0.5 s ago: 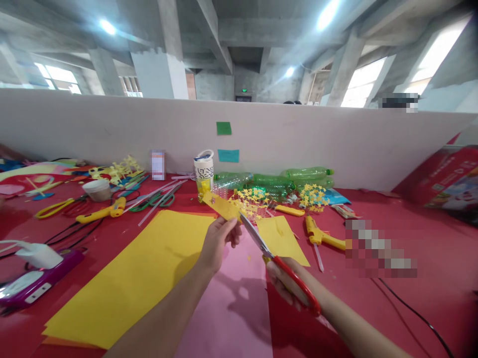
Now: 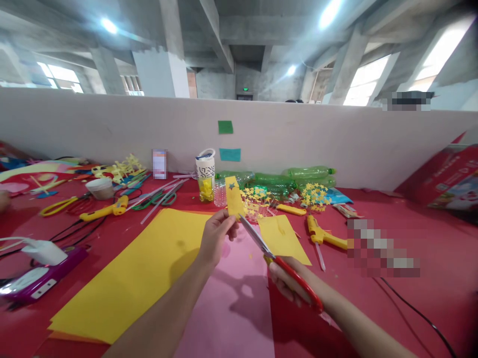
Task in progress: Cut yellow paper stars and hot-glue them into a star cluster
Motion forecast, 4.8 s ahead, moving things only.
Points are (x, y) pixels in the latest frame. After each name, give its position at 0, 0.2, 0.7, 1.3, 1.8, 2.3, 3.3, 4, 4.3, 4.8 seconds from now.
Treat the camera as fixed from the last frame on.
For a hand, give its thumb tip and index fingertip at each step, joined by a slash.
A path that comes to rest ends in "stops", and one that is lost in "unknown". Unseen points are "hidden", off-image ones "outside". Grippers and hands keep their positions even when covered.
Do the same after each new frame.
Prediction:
yellow paper strip with star cutouts: (235, 197) (236, 197) (238, 198) (239, 198) (239, 199) (239, 199) (220, 210) (221, 210) (225, 204) (224, 214)
left hand: (235, 217)/(236, 224) (236, 219)/(237, 226) (236, 219)/(236, 227) (237, 219)/(235, 227) (236, 219)/(234, 228) (236, 220)/(236, 228) (239, 224)/(241, 235) (239, 224)/(241, 236) (237, 222)/(239, 231) (238, 221)/(241, 231)

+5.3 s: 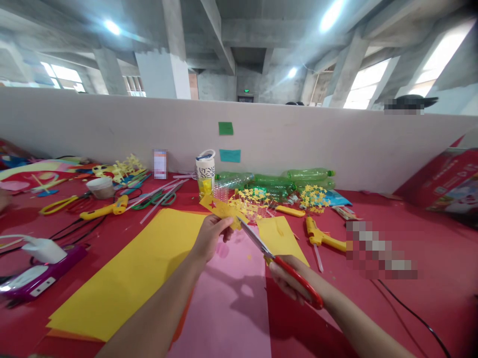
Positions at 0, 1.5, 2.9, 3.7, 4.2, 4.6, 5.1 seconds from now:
yellow paper strip with star cutouts: (222, 210) (239, 197) (255, 213) (255, 214) (251, 205) (247, 202) (247, 202)

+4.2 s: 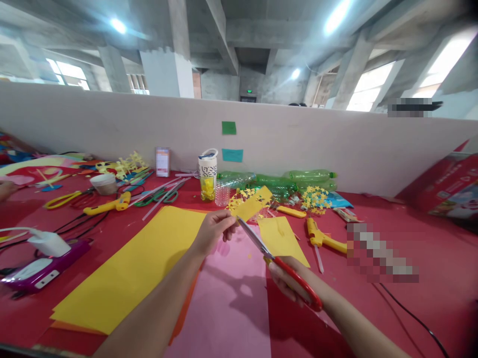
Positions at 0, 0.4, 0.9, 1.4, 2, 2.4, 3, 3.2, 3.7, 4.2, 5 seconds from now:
yellow paper strip with star cutouts: (253, 204) (249, 201) (249, 201) (250, 200) (261, 229) (262, 232) (252, 230) (250, 234) (249, 236) (249, 235) (254, 228)

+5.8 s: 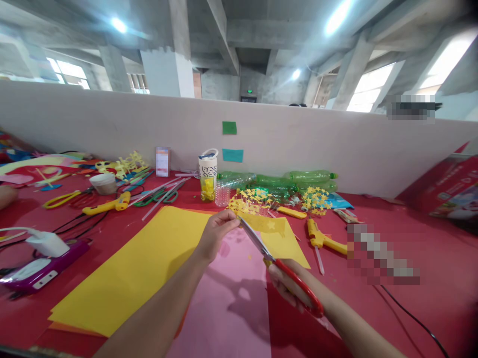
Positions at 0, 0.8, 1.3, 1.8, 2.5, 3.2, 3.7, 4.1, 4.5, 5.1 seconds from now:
red-handled scissors: (276, 264) (276, 264) (299, 233) (307, 232) (309, 235) (301, 240) (307, 236) (300, 238) (270, 264) (277, 261)
yellow paper strip with star cutouts: (261, 223) (262, 223) (275, 248) (276, 250) (270, 248) (266, 257) (253, 244) (223, 213) (231, 220) (241, 228)
small yellow paper star: hidden hidden (252, 237) (253, 254) hidden hidden hidden (249, 256) stops
left hand: (239, 220)/(237, 226) (240, 221)/(239, 226) (251, 237)/(249, 243) (253, 246)/(252, 255) (264, 253)/(269, 253) (265, 254)/(268, 259) (255, 235)/(254, 240) (225, 210)/(224, 211) (232, 216)/(230, 218) (242, 224)/(242, 225)
right hand: (269, 267)/(280, 289) (267, 267)/(278, 284) (284, 241)/(290, 251) (283, 250)/(293, 244) (280, 249)/(290, 247) (274, 257)/(284, 252) (289, 240)/(293, 252) (286, 244)/(293, 254) (265, 281)/(281, 275) (269, 269)/(284, 279)

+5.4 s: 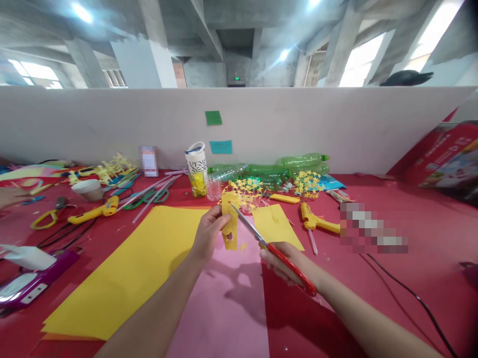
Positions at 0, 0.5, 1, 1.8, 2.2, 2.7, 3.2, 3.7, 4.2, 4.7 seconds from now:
left hand: (230, 215)/(232, 217) (230, 214)/(230, 217) (229, 212)/(229, 217) (231, 214)/(230, 220) (231, 215)/(229, 222) (230, 215)/(229, 223) (230, 215)/(229, 222) (231, 215)/(233, 224) stops

